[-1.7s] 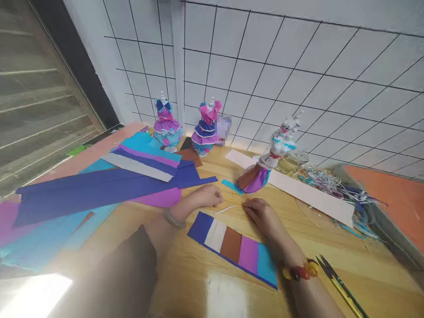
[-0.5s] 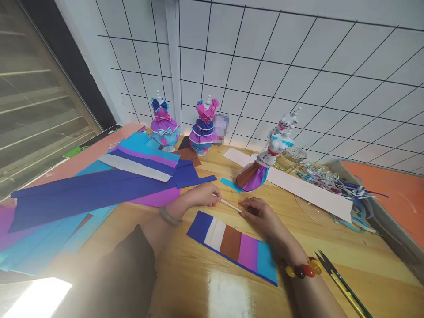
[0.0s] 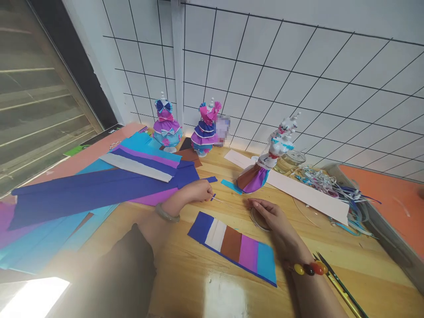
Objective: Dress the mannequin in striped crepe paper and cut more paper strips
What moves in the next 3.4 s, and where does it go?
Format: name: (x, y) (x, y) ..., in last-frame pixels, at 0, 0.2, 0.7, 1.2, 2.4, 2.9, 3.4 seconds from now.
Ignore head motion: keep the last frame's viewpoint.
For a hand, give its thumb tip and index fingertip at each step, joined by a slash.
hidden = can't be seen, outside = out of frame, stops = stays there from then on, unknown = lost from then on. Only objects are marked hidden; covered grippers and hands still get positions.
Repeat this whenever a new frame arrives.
left hand: (209, 197)/(209, 203) (206, 193)/(204, 198) (214, 190)/(213, 195) (218, 199)/(215, 204) (224, 213)/(221, 212) (221, 216)/(221, 216) (219, 213)/(221, 217)
right hand: (254, 203)/(246, 202) (264, 197)/(255, 198) (283, 177)/(284, 172) (251, 205)/(253, 207) (250, 204)/(254, 212) (255, 217)/(255, 221) (251, 215)/(250, 221)

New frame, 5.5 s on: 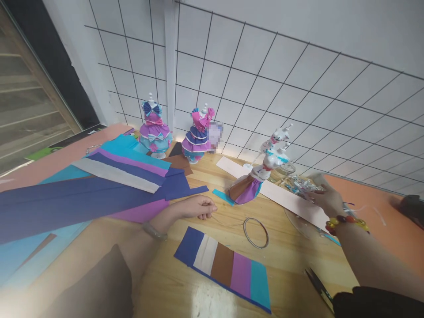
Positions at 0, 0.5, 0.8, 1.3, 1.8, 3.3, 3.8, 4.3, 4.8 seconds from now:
small mannequin with striped crepe paper skirt: (256, 178) (256, 178) (256, 178) (255, 180) (245, 208) (222, 205) (224, 206) (222, 207) (225, 216)
left hand: (219, 209)/(214, 213) (221, 200)/(210, 210) (216, 190)/(207, 206) (217, 189)/(215, 202) (225, 184)/(227, 186) (232, 200)/(233, 189) (232, 200)/(234, 191) (233, 199)/(233, 189) (236, 202)/(235, 191)

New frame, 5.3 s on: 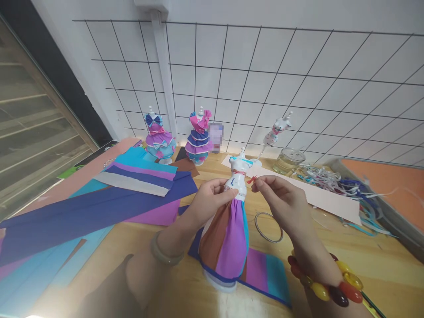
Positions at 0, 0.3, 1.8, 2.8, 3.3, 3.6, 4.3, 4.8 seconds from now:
small mannequin with striped crepe paper skirt: (230, 219) (226, 216) (224, 210) (223, 209) (221, 204) (211, 186) (220, 183) (227, 188)
thin roll of white double-sided tape: (268, 227) (268, 227) (268, 227) (268, 227) (268, 227) (268, 227) (268, 227) (254, 230)
small red paper scrap: (252, 179) (250, 181) (263, 186) (253, 181) hidden hidden hidden hidden
left hand: (241, 191)/(240, 185) (236, 186)/(235, 179) (233, 184)/(232, 178) (233, 185)/(231, 178) (228, 181)/(228, 175) (217, 174)/(216, 163) (227, 185)/(223, 170) (232, 186)/(227, 172)
right hand: (256, 181)/(255, 187) (255, 181)/(250, 185) (262, 176)/(263, 182) (254, 183)/(253, 176) unknown

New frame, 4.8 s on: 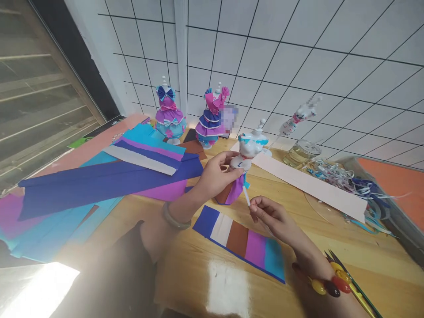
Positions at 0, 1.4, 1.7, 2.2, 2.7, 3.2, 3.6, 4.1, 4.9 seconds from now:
small mannequin with striped crepe paper skirt: (238, 171) (239, 198) (241, 198) (244, 200) (244, 200) (247, 197) (246, 196) (247, 198) (248, 199)
thin roll of white double-sided tape: (260, 215) (268, 204) (263, 212) (263, 219) (264, 212) (264, 211) (262, 209) (263, 212) (278, 219)
left hand: (245, 170)/(241, 156) (255, 184)/(256, 177) (257, 186)/(256, 176) (259, 188)/(258, 178) (259, 188)/(258, 179) (259, 189)/(261, 179) (260, 192)/(261, 179) (260, 186)/(262, 178) (260, 185)/(263, 176)
right hand: (251, 207)/(250, 212) (274, 191)/(266, 196) (273, 189)/(272, 196) (269, 187)/(270, 196) (266, 188)/(267, 197) (264, 187)/(264, 196) (263, 188)/(263, 195) (263, 187)/(263, 195) (269, 192)/(267, 198)

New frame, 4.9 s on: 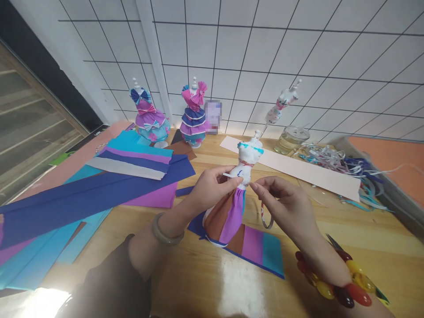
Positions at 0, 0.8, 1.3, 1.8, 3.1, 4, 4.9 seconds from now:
small mannequin with striped crepe paper skirt: (234, 196) (237, 197) (236, 202) (235, 203) (234, 217) (237, 196) (235, 182)
thin roll of white double-sided tape: (267, 213) (263, 213) (264, 212) (261, 211) stops
left hand: (244, 181)/(248, 170) (246, 182)/(248, 174) (245, 183)/(249, 176) (244, 185)/(248, 176) (247, 188)/(254, 169) (237, 174)/(230, 176) (242, 186)/(246, 176)
right hand: (253, 186)/(254, 192) (254, 184)/(255, 190) (255, 186)/(257, 191) (254, 188)/(257, 189) (256, 202)/(246, 187) (252, 191)/(249, 185) (248, 184)/(244, 175)

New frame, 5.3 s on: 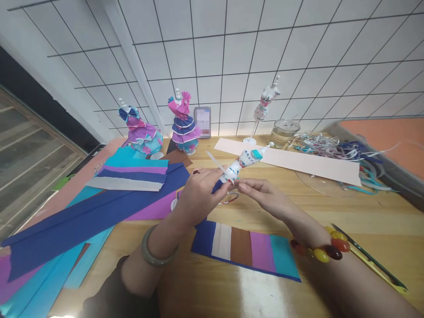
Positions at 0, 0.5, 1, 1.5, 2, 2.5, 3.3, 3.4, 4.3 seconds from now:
small mannequin with striped crepe paper skirt: (223, 181) (220, 178) (217, 177) (221, 185) (225, 191) (228, 198) stops
thin roll of white double-sided tape: (229, 196) (232, 206) (251, 202) (262, 204) (267, 207) (283, 216) (273, 213) (273, 217) (263, 212)
left hand: (229, 183)/(232, 174) (224, 183)/(228, 174) (223, 179)/(226, 170) (230, 180)/(229, 172) (233, 182)/(232, 174) (232, 182)/(236, 179) (231, 182)/(232, 176) (232, 184)/(233, 179) (221, 168)/(223, 178)
right hand: (239, 186)/(227, 185) (235, 199)/(235, 203) (242, 188)/(243, 194) (244, 183)/(245, 190) (247, 184)/(248, 193) (249, 188)/(252, 195) (248, 189)/(243, 185) (247, 193)/(242, 187) (243, 186)/(244, 183)

